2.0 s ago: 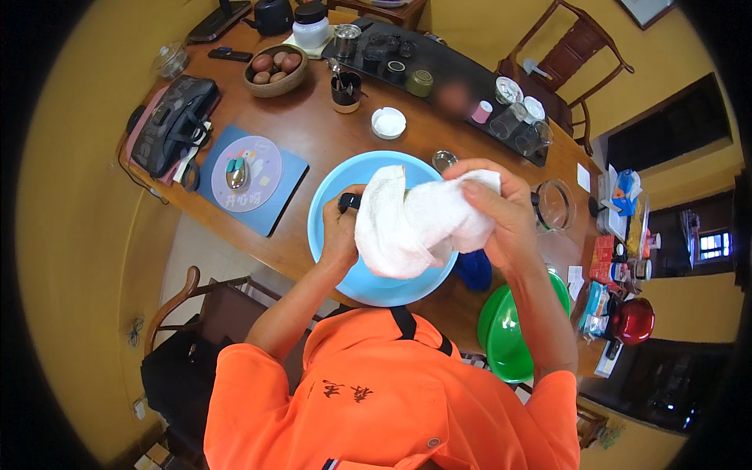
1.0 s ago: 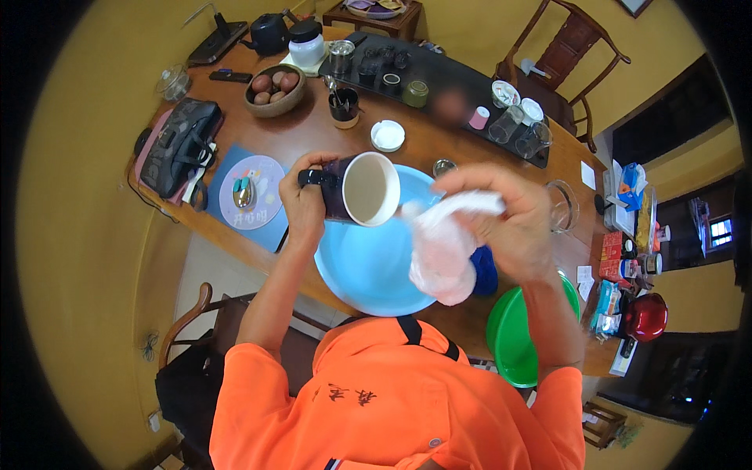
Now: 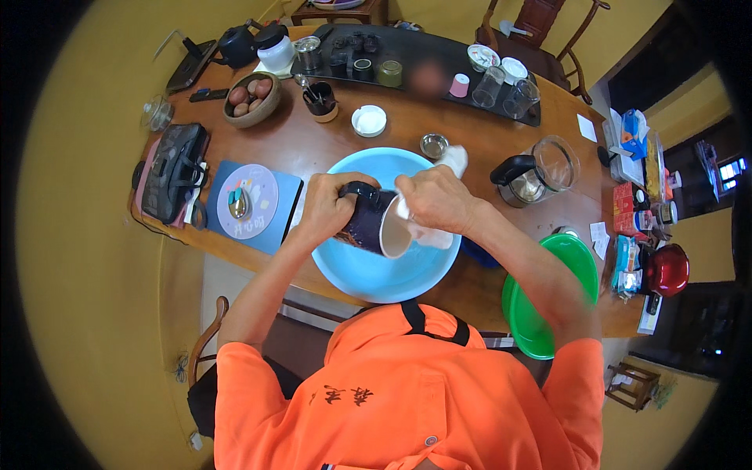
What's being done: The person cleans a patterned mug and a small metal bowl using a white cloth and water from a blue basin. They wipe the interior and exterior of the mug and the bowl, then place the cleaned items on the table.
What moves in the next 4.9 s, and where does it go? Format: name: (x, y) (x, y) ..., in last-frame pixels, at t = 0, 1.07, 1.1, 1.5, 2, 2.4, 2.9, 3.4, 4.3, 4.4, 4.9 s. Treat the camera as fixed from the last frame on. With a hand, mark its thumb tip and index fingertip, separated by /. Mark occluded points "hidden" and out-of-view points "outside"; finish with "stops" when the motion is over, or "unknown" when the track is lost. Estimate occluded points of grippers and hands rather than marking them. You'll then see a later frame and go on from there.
dark patterned mug: (371, 221) (382, 207) (380, 207) (380, 217) (381, 219) (391, 218) (384, 236) (388, 221) (383, 204) (384, 200) (379, 221)
white cloth: (430, 217) (410, 231) (409, 231) (422, 226) (417, 222) (407, 265) (413, 224) (418, 247) (402, 228) (395, 232) (410, 247)
left hand: (348, 195)/(368, 186) (372, 205)/(369, 168) (367, 210)/(363, 172) (328, 192)/(334, 173) (359, 212)/(366, 187) (389, 237)/(381, 176) (362, 217)/(384, 211) (391, 241)/(376, 183) (351, 170)/(360, 167) (357, 169)/(363, 164) (360, 196)/(377, 188)
right hand: (406, 204)/(411, 190) (403, 208)/(401, 208) (400, 211)/(399, 209) (409, 214)/(408, 203) (397, 211)/(402, 193) (390, 224)/(384, 221) (413, 223)/(404, 210) (405, 216)/(396, 219) (386, 207)/(384, 204) (386, 207)/(378, 206) (394, 220)/(407, 204)

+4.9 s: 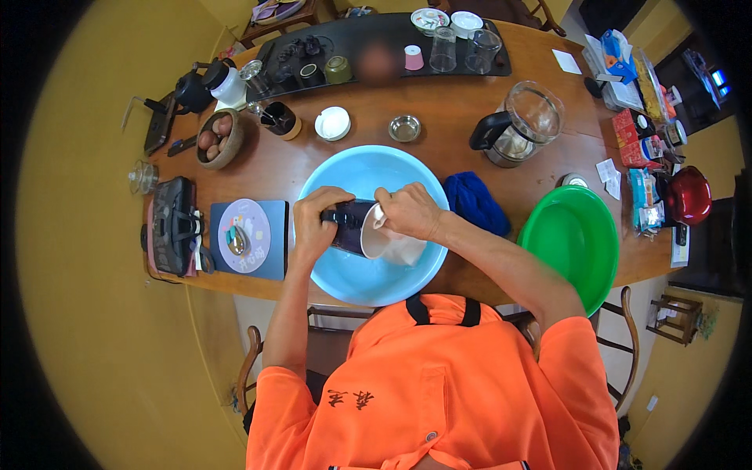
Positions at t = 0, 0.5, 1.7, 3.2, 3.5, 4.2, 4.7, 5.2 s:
dark patterned mug: (357, 228) (362, 226) (362, 213) (373, 240) (375, 252) (372, 242) (369, 279) (365, 246)
white cloth: (399, 243) (388, 235) (388, 238) (407, 214) (398, 242) (409, 259) (391, 265) (395, 241)
left hand: (332, 209)/(346, 196) (332, 211)/(346, 196) (333, 198)/(345, 183) (345, 231)/(352, 222) (349, 234)/(362, 226) (347, 222)/(361, 210) (381, 245)/(389, 230) (348, 220)/(361, 219)
right hand: (377, 220)/(385, 200) (375, 225)/(379, 212) (361, 217)/(371, 207) (415, 214)/(405, 199) (398, 237)/(400, 219) (388, 241)/(396, 244) (365, 250)/(364, 244) (377, 228)/(378, 201)

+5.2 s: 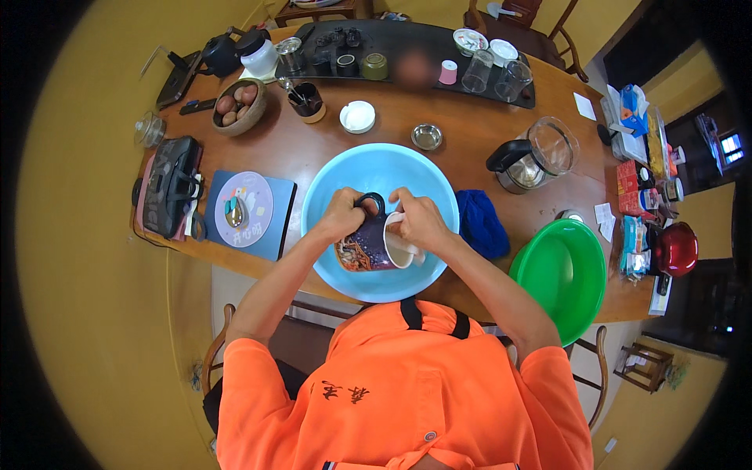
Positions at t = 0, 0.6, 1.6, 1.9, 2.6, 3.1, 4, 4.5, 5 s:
dark patterned mug: (372, 241) (395, 205) (376, 217) (380, 218) (368, 214) (371, 230) (365, 215) (358, 221) (364, 221)
white cloth: (402, 241) (404, 247) (404, 255) (411, 246) (404, 216) (398, 242) (390, 238) (402, 242) (395, 242)
left hand: (361, 212)/(373, 214) (373, 208)/(389, 174) (372, 230)/(367, 182) (351, 200)/(368, 184) (356, 212)/(354, 184) (361, 210)/(370, 188) (342, 195)/(361, 185) (348, 192)/(365, 190) (350, 191)/(367, 190)
right hand: (387, 225)/(393, 199) (401, 206)/(400, 212) (380, 218)/(379, 225) (397, 219)/(401, 221) (387, 219)/(402, 203) (390, 222)/(397, 225) (372, 220)/(377, 223) (380, 218)/(395, 210) (379, 217)/(381, 216)

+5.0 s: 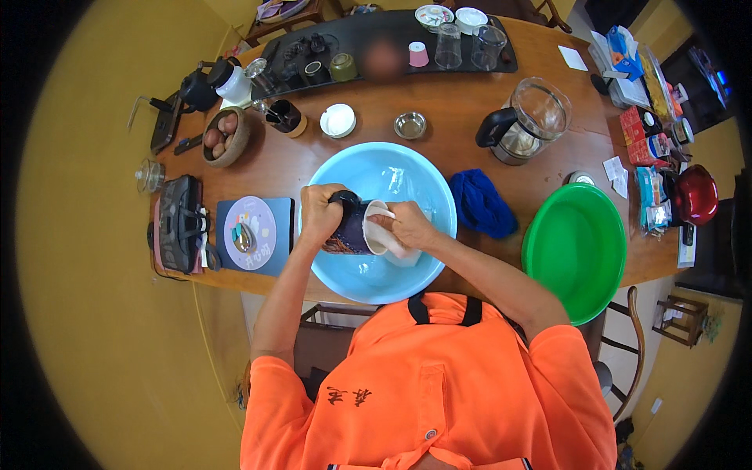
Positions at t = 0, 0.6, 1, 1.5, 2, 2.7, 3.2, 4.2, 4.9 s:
dark patterned mug: (356, 228) (328, 241) (346, 240) (353, 244) (355, 239) (357, 252) (363, 225) (354, 264) (366, 229)
white cloth: (392, 241) (397, 237) (395, 245) (395, 249) (392, 245) (394, 250) (392, 248) (373, 255) (386, 238)
left hand: (335, 202)/(352, 197) (298, 227)/(313, 214) (322, 226)/(332, 213) (332, 218)/(346, 214) (339, 217)/(353, 209) (348, 218)/(357, 218) (337, 205)/(356, 197) (376, 221)/(378, 214) (340, 208)/(357, 200)
right hand: (371, 220)/(375, 218) (393, 209)/(392, 200) (385, 234)/(373, 225) (382, 230)/(389, 221) (377, 233)/(381, 229) (379, 226)/(385, 223) (367, 224)/(374, 229) (361, 238)/(363, 218) (371, 232)/(382, 230)

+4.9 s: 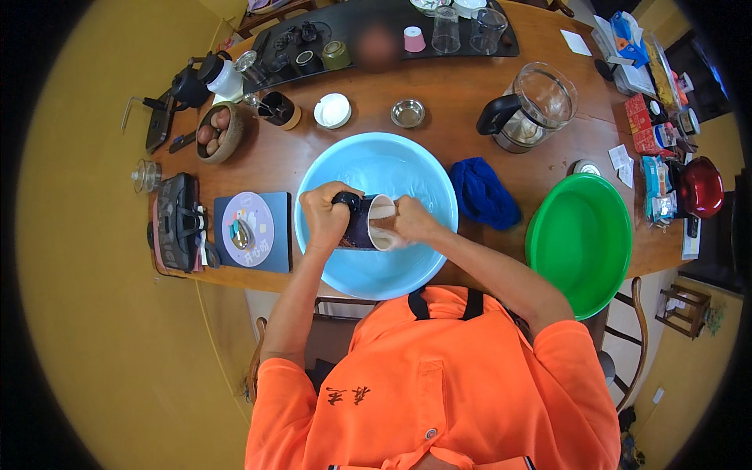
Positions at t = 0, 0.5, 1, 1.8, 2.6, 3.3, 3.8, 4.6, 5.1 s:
dark patterned mug: (364, 223) (381, 204) (377, 231) (371, 223) (377, 235) (384, 241) (359, 225) (383, 243) (371, 232)
white cloth: (387, 230) (409, 228) (407, 224) (402, 240) (390, 226) (379, 197) (379, 213) (386, 192) (413, 207)
left hand: (337, 203)/(354, 194) (338, 220)/(321, 178) (349, 228)/(363, 204) (340, 217)/(352, 191) (372, 274)/(378, 258) (384, 252)/(380, 248) (364, 221)/(366, 219) (374, 264)/(374, 253) (352, 245)/(335, 211)
right hand: (370, 225)/(382, 222) (398, 198)/(405, 195) (390, 217)/(381, 204) (390, 214)/(396, 209) (384, 227)/(398, 215) (369, 200)/(375, 193) (371, 246)/(375, 216) (381, 198)/(377, 194) (403, 198)/(399, 195)

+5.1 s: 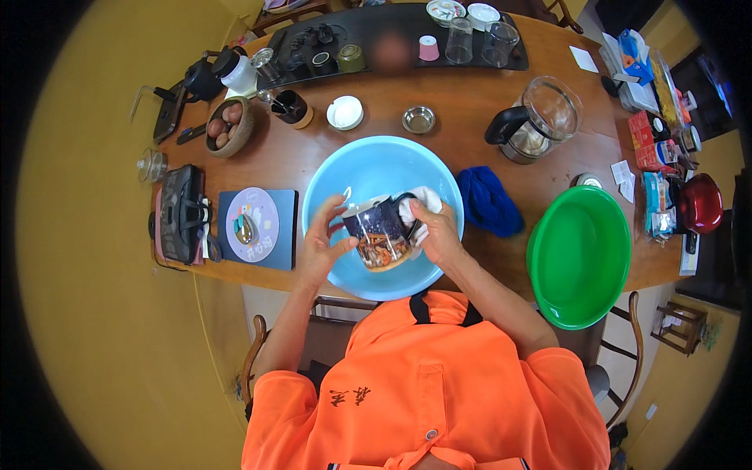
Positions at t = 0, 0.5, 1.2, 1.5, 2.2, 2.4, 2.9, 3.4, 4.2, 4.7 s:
dark patterned mug: (378, 233) (365, 230) (383, 226) (383, 215) (376, 212) (370, 203) (382, 224) (375, 228) (371, 220) (360, 227)
white cloth: (421, 210) (401, 221) (417, 212) (421, 199) (412, 193) (405, 208) (413, 205) (401, 211) (399, 222) (383, 216)
left hand: (358, 244)/(343, 210) (376, 247)/(361, 220) (386, 249)/(368, 208) (410, 250)/(393, 240) (332, 192)/(332, 215) (329, 190)/(330, 213) (350, 216)/(343, 239) (359, 220)/(350, 239) (354, 198)/(344, 215) (349, 199)/(336, 218)
right hand: (411, 200)/(407, 197) (405, 215)/(392, 212) (406, 219)/(398, 200) (408, 215)/(403, 197) (400, 193)/(391, 190) (384, 235)/(396, 201) (426, 191)/(406, 185) (420, 228)/(404, 215) (405, 240)/(392, 229) (403, 231)/(389, 222)

